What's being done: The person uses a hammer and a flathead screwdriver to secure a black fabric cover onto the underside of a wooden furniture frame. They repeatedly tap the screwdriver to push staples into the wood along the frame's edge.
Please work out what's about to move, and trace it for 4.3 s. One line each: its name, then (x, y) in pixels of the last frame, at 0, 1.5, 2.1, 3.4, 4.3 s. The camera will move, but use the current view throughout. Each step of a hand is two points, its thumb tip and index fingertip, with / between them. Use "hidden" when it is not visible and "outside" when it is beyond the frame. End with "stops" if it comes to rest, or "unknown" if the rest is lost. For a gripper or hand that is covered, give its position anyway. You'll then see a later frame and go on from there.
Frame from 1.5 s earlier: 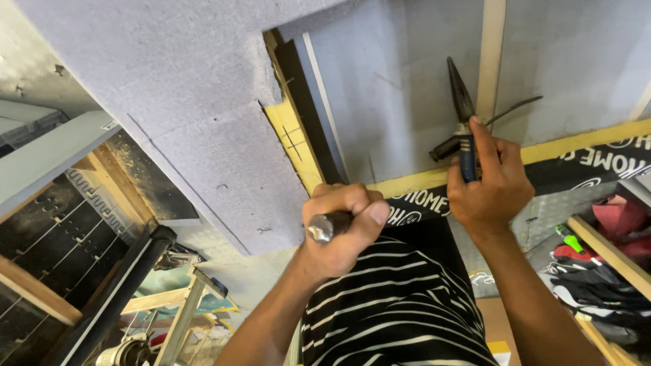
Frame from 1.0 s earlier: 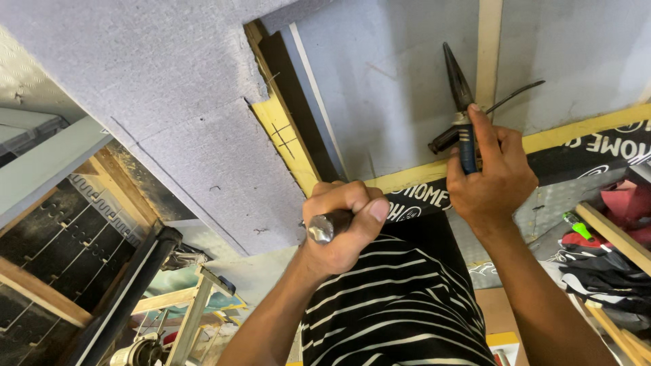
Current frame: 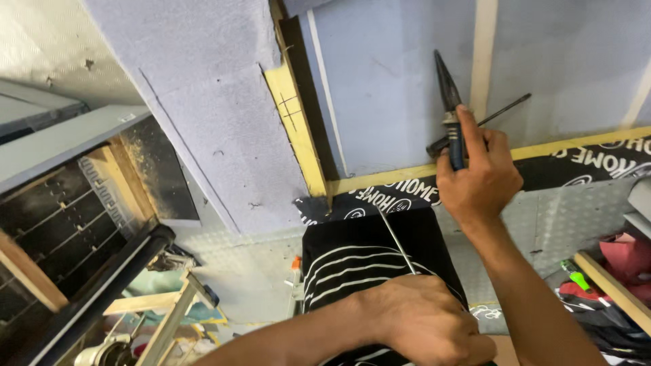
needle-nose pliers with blue handles: (452, 117) (402, 223) (413, 228) (433, 130) (437, 129)
long flathead screwdriver with dark handle: (419, 279) (349, 208) (354, 202) (334, 210) (341, 279)
left hand: (463, 361)/(458, 344) (345, 221)/(358, 199) (355, 211)/(357, 205) (326, 222)/(331, 195) (359, 270)/(360, 231)
right hand: (445, 154)/(458, 111) (425, 256)/(419, 228) (418, 254)/(420, 233) (434, 151)/(440, 117) (439, 151)/(447, 115)

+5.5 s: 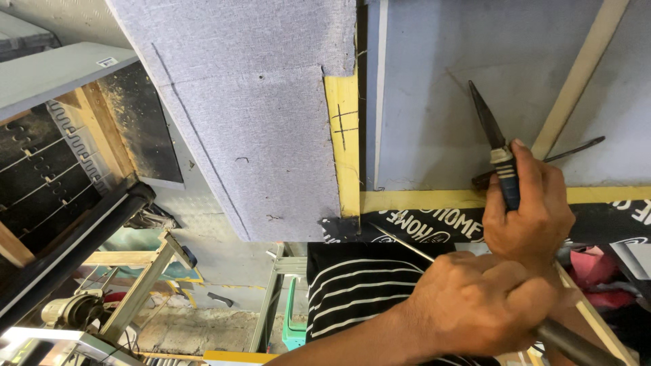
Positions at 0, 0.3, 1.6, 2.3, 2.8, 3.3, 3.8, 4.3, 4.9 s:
needle-nose pliers with blue handles: (500, 155) (503, 156) (637, 179) outside outside outside (644, 287) (426, 277) (427, 266)
long flathead screwdriver with dark handle: (483, 292) (487, 292) (532, 214) (521, 201) (485, 230) (416, 312) (427, 332) (344, 279) (345, 280)
left hand: (558, 297)/(506, 306) (566, 295)/(508, 306) (543, 196)/(503, 203) (519, 177)/(481, 200) (499, 194)/(465, 215) outside outside (350, 281)/(359, 226) (355, 280)/(363, 229)
right hand: (500, 179)/(519, 149) (500, 175)/(519, 150) (548, 225)/(621, 159) (571, 273)/(643, 194) (611, 290)/outside (644, 338)/outside (592, 342)/(650, 271) (457, 330)/(431, 273) (447, 307)/(428, 266)

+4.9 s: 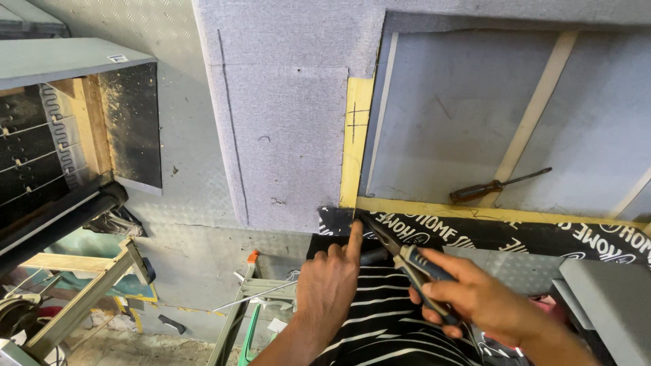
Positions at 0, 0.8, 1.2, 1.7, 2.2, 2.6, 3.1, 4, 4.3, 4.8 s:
needle-nose pliers with blue handles: (407, 256) (404, 263) (402, 263) (402, 262) (399, 265) (397, 263) (397, 268) (482, 258) (479, 170) (476, 169)
long flathead screwdriver with dark handle: (331, 269) (357, 280) (357, 280) (360, 277) (362, 275) (360, 274) (344, 271) (307, 272) (379, 206) (370, 208)
left hand: (339, 271)/(352, 223) (330, 298)/(345, 241) (331, 295)/(340, 249) (338, 288)/(344, 251) (340, 286)/(344, 253) (335, 289)/(341, 257) (323, 281)/(325, 269) (296, 280)/(309, 247) (359, 221)/(361, 208) (358, 218)/(361, 216)
right hand: (424, 289)/(407, 258) (426, 293)/(399, 263) (425, 290)/(399, 271) (426, 289)/(401, 273) (428, 297)/(398, 275) (423, 294)/(392, 272) (407, 294)/(411, 256) (475, 289)/(487, 247) (468, 190)/(494, 157) (466, 187)/(491, 157)

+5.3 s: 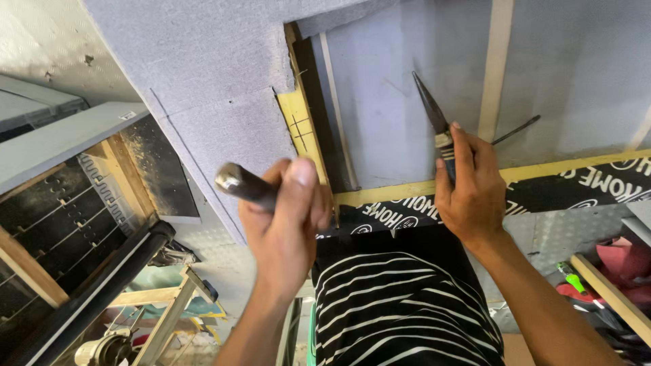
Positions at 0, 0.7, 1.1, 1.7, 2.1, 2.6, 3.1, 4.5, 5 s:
needle-nose pliers with blue handles: (444, 140) (440, 136) (442, 136) (407, 139) (261, 207) (575, 134) (621, 214) (386, 229) (382, 227)
long flathead screwdriver with dark handle: (259, 191) (271, 165) (272, 146) (326, 151) (338, 166) (416, 262) (413, 274) (342, 236) (341, 235)
left hand: (302, 170)/(302, 211) (305, 138)/(301, 177) (295, 119)/(306, 157) (343, 130)/(345, 173) (351, 152)/(353, 171) (421, 267)/(444, 248) (459, 327)/(454, 314) (325, 241)/(341, 208) (325, 241)/(339, 206)
right hand: (440, 161)/(456, 124) (438, 158)/(452, 120) (438, 159)/(451, 122) (425, 231)/(427, 121) (332, 239)/(186, 144) (525, 227)/(608, 104) (570, 264)/(638, 203) (401, 249)/(408, 219) (393, 247)/(390, 235)

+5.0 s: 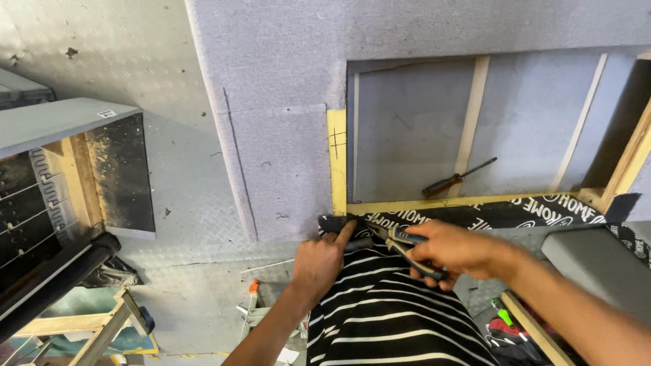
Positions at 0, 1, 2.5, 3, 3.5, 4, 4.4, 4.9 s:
needle-nose pliers with blue handles: (395, 237) (416, 265) (473, 166) (461, 157) stops
long flathead screwdriver with dark handle: (351, 245) (357, 231) (368, 209) (368, 206) (324, 222) (363, 154) (357, 148) (364, 150)
left hand: (335, 250)/(352, 219) (368, 236)/(367, 222) (353, 214)/(350, 218) (359, 216)/(354, 216) (340, 224)/(337, 217) (393, 140)/(378, 175) (384, 134)/(372, 167) (390, 137)/(379, 168)
right hand: (407, 253)/(399, 244) (424, 291)/(414, 253) (463, 184)/(486, 157) (450, 177)/(473, 152) stops

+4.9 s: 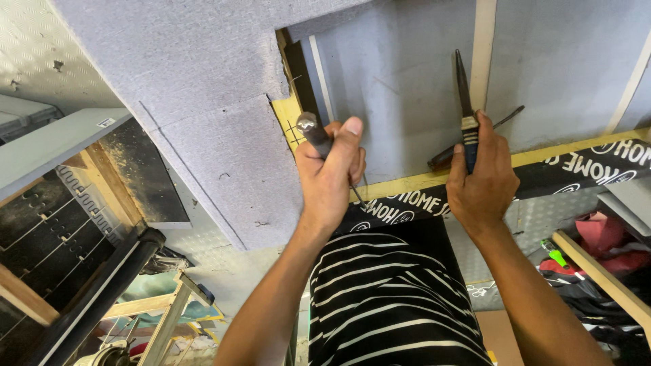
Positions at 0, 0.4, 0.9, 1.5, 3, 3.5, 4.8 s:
needle-nose pliers with blue handles: (469, 123) (467, 123) (441, 133) (374, 174) (493, 191) (390, 158) (547, 116)
long flathead screwdriver with dark handle: (320, 141) (320, 122) (342, 142) (363, 149) (305, 153) (288, 156) (356, 142)
left hand: (352, 119)/(345, 161) (343, 105)/(352, 140) (363, 121)/(362, 163) (381, 137)/(381, 161) (329, 130)/(326, 172) (306, 134)/(311, 172) (374, 130)/(373, 165)
right hand: (458, 147)/(482, 113) (459, 150)/(482, 118) (453, 210)/(473, 109) (420, 225)/(375, 155) (470, 247)/(505, 176) (397, 225)/(394, 130) (438, 205)/(429, 142)

